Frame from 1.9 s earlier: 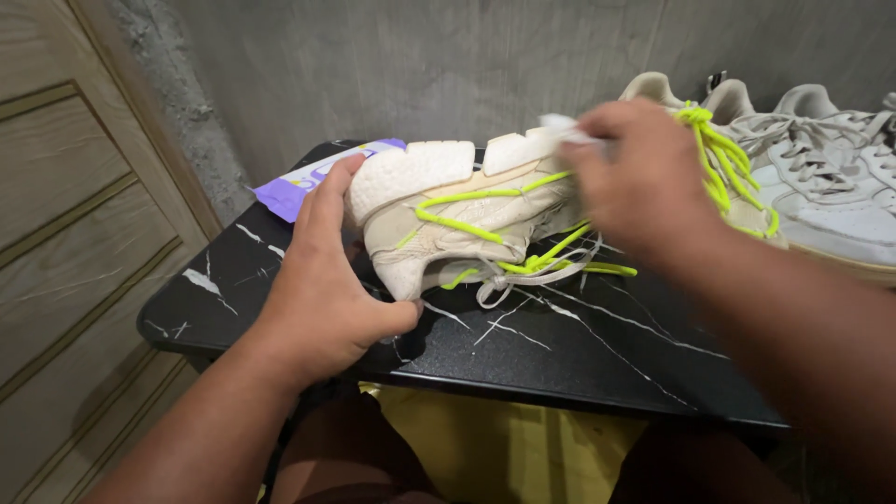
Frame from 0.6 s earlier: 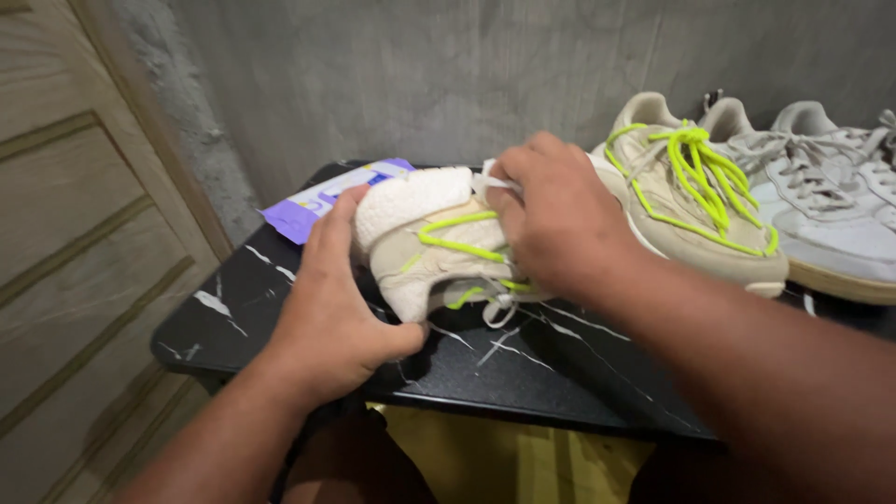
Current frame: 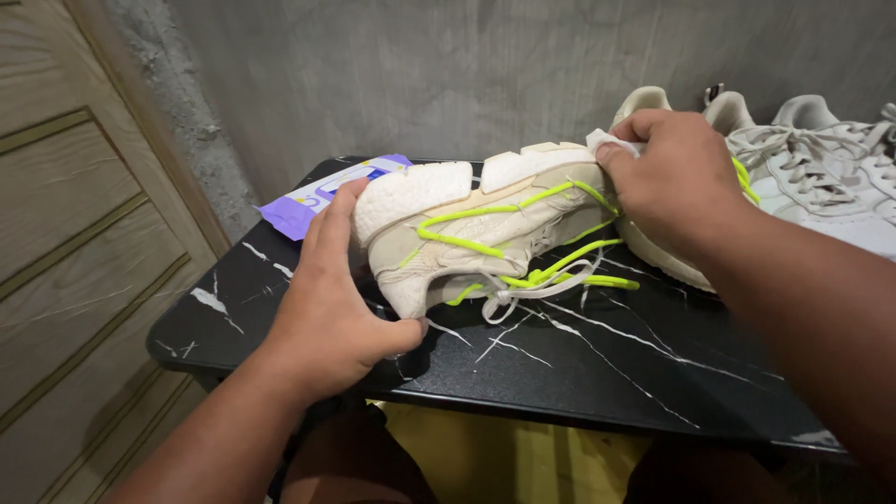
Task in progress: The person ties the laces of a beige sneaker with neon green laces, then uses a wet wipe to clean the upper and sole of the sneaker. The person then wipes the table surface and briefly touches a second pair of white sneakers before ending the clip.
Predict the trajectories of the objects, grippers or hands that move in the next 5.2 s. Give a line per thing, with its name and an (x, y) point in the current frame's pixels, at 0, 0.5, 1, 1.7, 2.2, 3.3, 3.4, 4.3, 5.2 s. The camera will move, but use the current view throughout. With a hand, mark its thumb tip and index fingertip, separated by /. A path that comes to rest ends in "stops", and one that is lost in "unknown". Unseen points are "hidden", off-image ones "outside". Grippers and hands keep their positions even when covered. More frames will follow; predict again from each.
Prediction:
beige sneaker with neon green laces: (483, 224) (462, 233) (478, 224) (450, 242) (441, 244) (460, 236) (460, 236) (472, 231) (474, 229)
white wet wipe: (608, 143) (517, 159) (600, 149) (454, 198) (441, 206) (492, 137) (484, 146) (393, 201) (348, 245)
left hand: (413, 324)/(358, 179) (416, 327)/(363, 182) (420, 325)/(362, 182) (419, 326)/(361, 183) (425, 326)/(367, 185) (429, 300)/(340, 169) (422, 251)/(340, 148) (392, 210)/(382, 179) (336, 204)/(324, 194)
right hand: (602, 149)/(620, 141) (514, 167)/(526, 160) (593, 153)/(611, 148) (461, 203)/(460, 194) (452, 215)/(455, 207) (525, 111)/(500, 127) (514, 114)/(492, 128) (506, 204)/(516, 145) (509, 206)/(523, 145)

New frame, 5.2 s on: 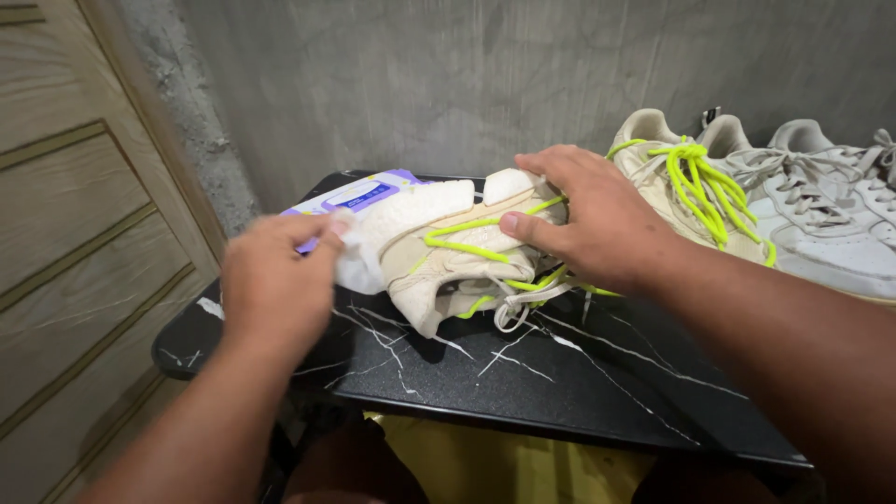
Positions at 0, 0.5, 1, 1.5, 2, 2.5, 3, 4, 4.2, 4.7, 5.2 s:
white wet wipe: (354, 259) (404, 214) (402, 186) (451, 189) (432, 161) (482, 183) (486, 178) (447, 217) (451, 212) (441, 178) (378, 239)
left hand: (343, 219)/(332, 209) (427, 219)/(407, 187) (410, 184)/(410, 188) (460, 200)/(446, 165) (439, 167)/(419, 177) (481, 201)/(445, 201) (467, 189)/(455, 180) (452, 220)/(435, 211) (448, 213)/(431, 203) (429, 170)/(416, 183) (362, 231)/(367, 232)

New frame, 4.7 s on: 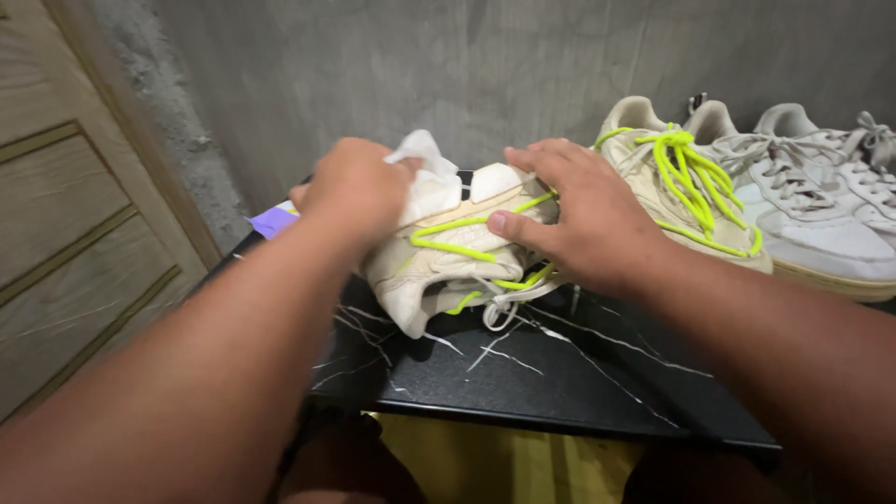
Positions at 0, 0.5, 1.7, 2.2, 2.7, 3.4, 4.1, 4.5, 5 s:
white wet wipe: (427, 171) (365, 235) (382, 278) (375, 245) (324, 216) (421, 252) (448, 292) (363, 299) (388, 191)
left hand: (415, 163)/(402, 176) (347, 227)/(353, 227) (388, 283)/(377, 275) (382, 250)/(362, 238) (326, 224)/(310, 217) (452, 263)/(404, 243) (464, 267)/(343, 185) (344, 244)/(310, 241) (377, 166)/(388, 150)

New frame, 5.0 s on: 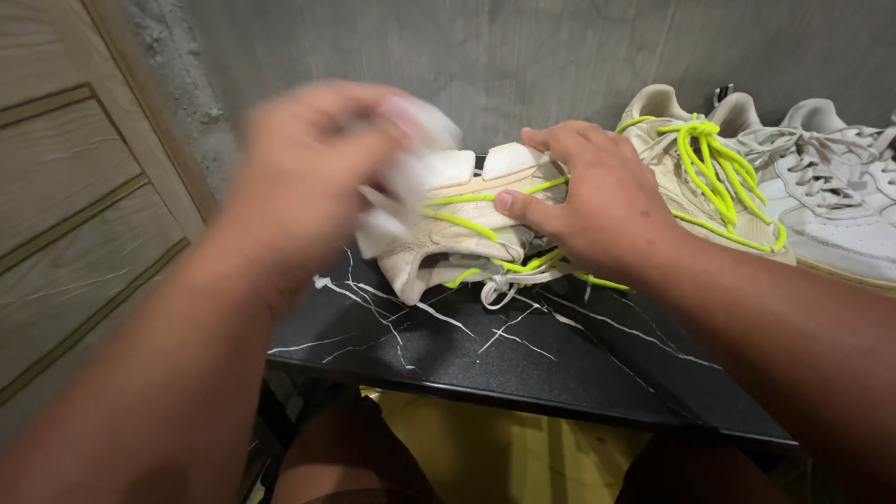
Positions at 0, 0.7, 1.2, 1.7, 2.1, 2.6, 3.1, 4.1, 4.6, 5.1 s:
beige sneaker with neon green laces: (473, 221) (506, 178) (497, 177) (494, 175) (511, 182) (502, 171) (520, 163) (484, 223) (509, 211) (489, 221)
white wet wipe: (406, 165) (503, 266) (491, 270) (483, 259) (473, 230) (515, 234) (525, 225) (438, 134) (623, 149) (510, 144)
left hand: (396, 138)/(408, 124) (486, 232)/(480, 228) (461, 236)/(464, 226) (443, 229)/(441, 220) (436, 196)/(434, 193) (471, 195)/(468, 199) (494, 198)/(494, 201) (397, 113)/(400, 102) (496, 205)/(445, 137) (505, 214)/(451, 147)
right hand: (507, 203)/(534, 136) (517, 204)/(533, 134) (514, 205)/(535, 135) (515, 201)/(535, 134) (530, 190)/(533, 136) (561, 175)/(533, 136) (560, 175)/(533, 135) (532, 151)/(523, 89) (625, 145)/(634, 130) (518, 163)/(521, 149)

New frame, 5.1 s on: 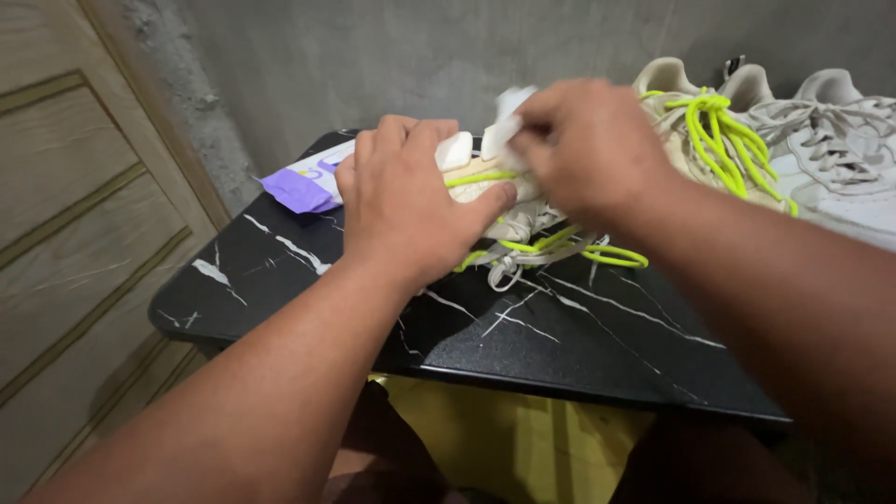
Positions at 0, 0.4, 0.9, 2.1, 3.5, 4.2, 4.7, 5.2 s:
beige sneaker with neon green laces: (490, 203) (508, 183) (507, 192) (498, 193) (443, 182) (466, 184) (477, 192) (449, 199)
white wet wipe: (511, 123) (590, 110) (542, 114) (507, 116) (684, 95) (648, 123) (617, 91) (499, 161)
left hand: (507, 195)/(450, 128) (502, 197)/(445, 129) (501, 200)/(445, 128) (503, 205)/(444, 126) (369, 90)/(329, 75) (408, 149)/(416, 205) (401, 173)/(424, 209) (392, 170)/(424, 209)
right hand: (519, 142)/(523, 128) (612, 122)/(603, 108) (557, 121)/(545, 107) (545, 140)/(522, 120) (705, 93)/(708, 89) (674, 110)/(672, 107) (626, 103)/(621, 105) (505, 193)/(488, 164)

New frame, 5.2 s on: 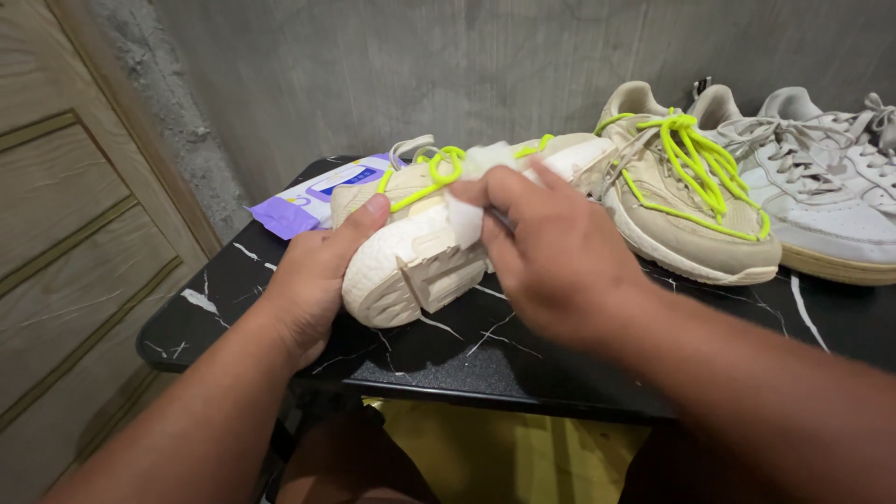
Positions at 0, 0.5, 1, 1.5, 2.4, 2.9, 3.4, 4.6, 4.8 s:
beige sneaker with neon green laces: (434, 224) (403, 237) (477, 184) (410, 218) (482, 276) (441, 244) (418, 214) (635, 195) (618, 182)
beige sneaker with neon green laces: (682, 189) (682, 189) (682, 189) (682, 189) (578, 187) (549, 192) (549, 192) (551, 180) (534, 163)
white wet wipe: (479, 189) (440, 179) (293, 300) (421, 230) (633, 224) (630, 214) (619, 224) hidden hidden
left hand: (376, 201)/(410, 235) (369, 196)/(407, 231) (373, 211)/(401, 231) (372, 225)/(399, 245) (411, 156)/(360, 117) (495, 294)/(350, 182) (433, 238)/(390, 171) (587, 281)/(500, 150) (555, 273)/(470, 151)
right hand: (485, 219)/(468, 192) (453, 217)/(443, 204) (356, 293)/(322, 272) (472, 213)/(445, 206) (610, 242)/(651, 215) (620, 225)/(625, 215) (602, 238)/(604, 230) (645, 222)/(658, 209) (624, 221)/(639, 203)

